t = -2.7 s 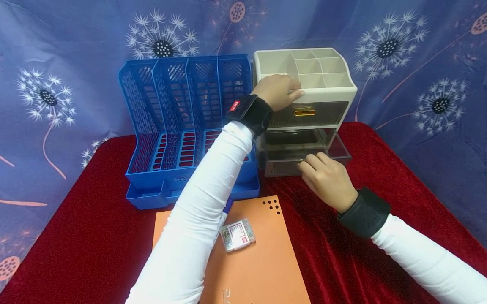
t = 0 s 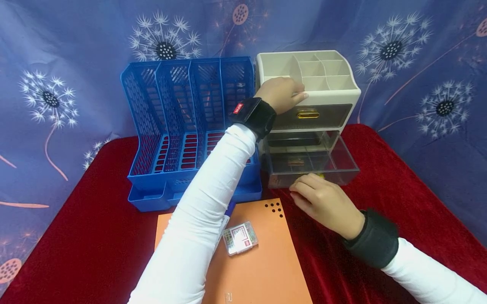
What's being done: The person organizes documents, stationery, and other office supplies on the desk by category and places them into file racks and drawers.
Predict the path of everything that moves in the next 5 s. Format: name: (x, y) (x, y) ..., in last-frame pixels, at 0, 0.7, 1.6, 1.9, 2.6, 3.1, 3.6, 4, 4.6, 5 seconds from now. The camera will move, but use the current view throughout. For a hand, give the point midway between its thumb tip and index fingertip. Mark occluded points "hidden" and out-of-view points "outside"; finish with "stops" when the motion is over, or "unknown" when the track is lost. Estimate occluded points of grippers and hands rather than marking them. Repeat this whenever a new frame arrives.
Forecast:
small clear box of paper clips: (240, 239) (240, 239) (237, 241) (237, 242) (238, 244) (237, 246) (241, 240) (252, 221) (273, 196) (292, 176)
right hand: (298, 195) (245, 241) (238, 245) (239, 246) (241, 248) (240, 249) (242, 243) (252, 226) (272, 200) (291, 179)

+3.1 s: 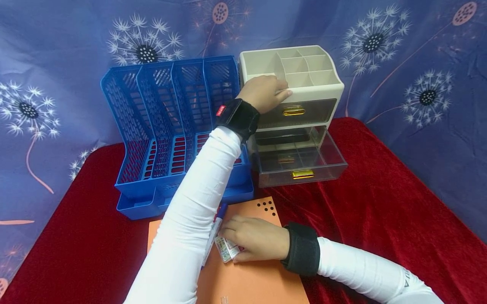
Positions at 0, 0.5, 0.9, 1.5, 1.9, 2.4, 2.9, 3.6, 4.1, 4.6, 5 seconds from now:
small clear box of paper clips: (228, 247) (231, 241) (241, 222) (262, 196) (279, 176) (297, 147) (294, 143) (291, 150) (289, 155) (290, 158) (290, 160)
right hand: (231, 250) (232, 245) (241, 227) (259, 200) (277, 178) (296, 149) (295, 144) (294, 150) (292, 156) (293, 159) (294, 160)

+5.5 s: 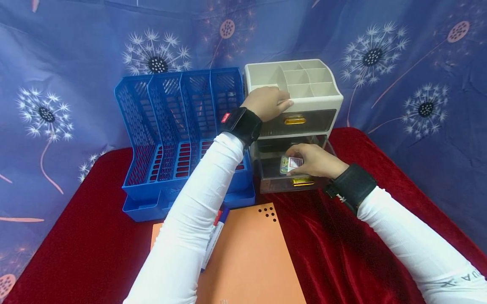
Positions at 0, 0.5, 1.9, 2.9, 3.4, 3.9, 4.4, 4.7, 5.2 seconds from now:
translucent middle drawer with gold handle: (291, 178) (291, 178) (297, 169) (295, 164) (291, 159) (290, 154) (287, 150) stops
small clear box of paper clips: (291, 165) (296, 167) (280, 158) (280, 158) (280, 158) (280, 158) hidden hidden hidden
right hand: (295, 166) (296, 159) (306, 188) (302, 178) (298, 166) (299, 159) (296, 153) (295, 150) (295, 148)

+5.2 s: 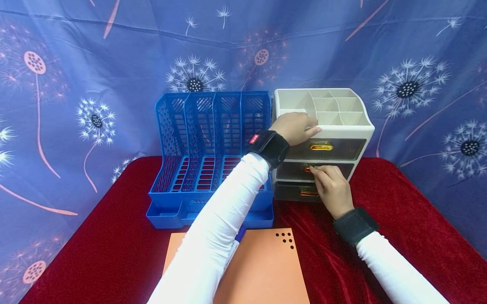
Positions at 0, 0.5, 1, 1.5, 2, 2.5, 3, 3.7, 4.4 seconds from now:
translucent bottom drawer with gold handle: (307, 193) (307, 193) (306, 193) (307, 193) (307, 193) (309, 197) (312, 205) (315, 211) (315, 213)
right hand: (320, 172) (317, 181) (311, 196) (312, 196) (310, 196) (313, 203) (316, 214) (321, 228) (319, 234)

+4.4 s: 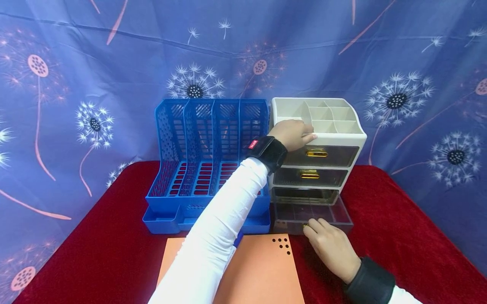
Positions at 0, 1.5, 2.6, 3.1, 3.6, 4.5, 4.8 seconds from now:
white marker with blue cap: (232, 252) hidden hidden hidden (233, 262) (257, 226) (267, 217)
right hand: (315, 237) (238, 270) unknown

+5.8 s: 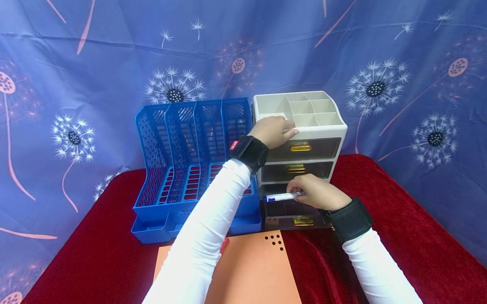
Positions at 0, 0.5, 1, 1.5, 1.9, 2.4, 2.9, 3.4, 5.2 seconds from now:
white marker with blue cap: (285, 197) (287, 198) (289, 201) (291, 206) (291, 210) (291, 211) (290, 212) stops
right hand: (296, 198) (300, 201) (302, 204) (307, 208) (307, 211) (306, 212) stops

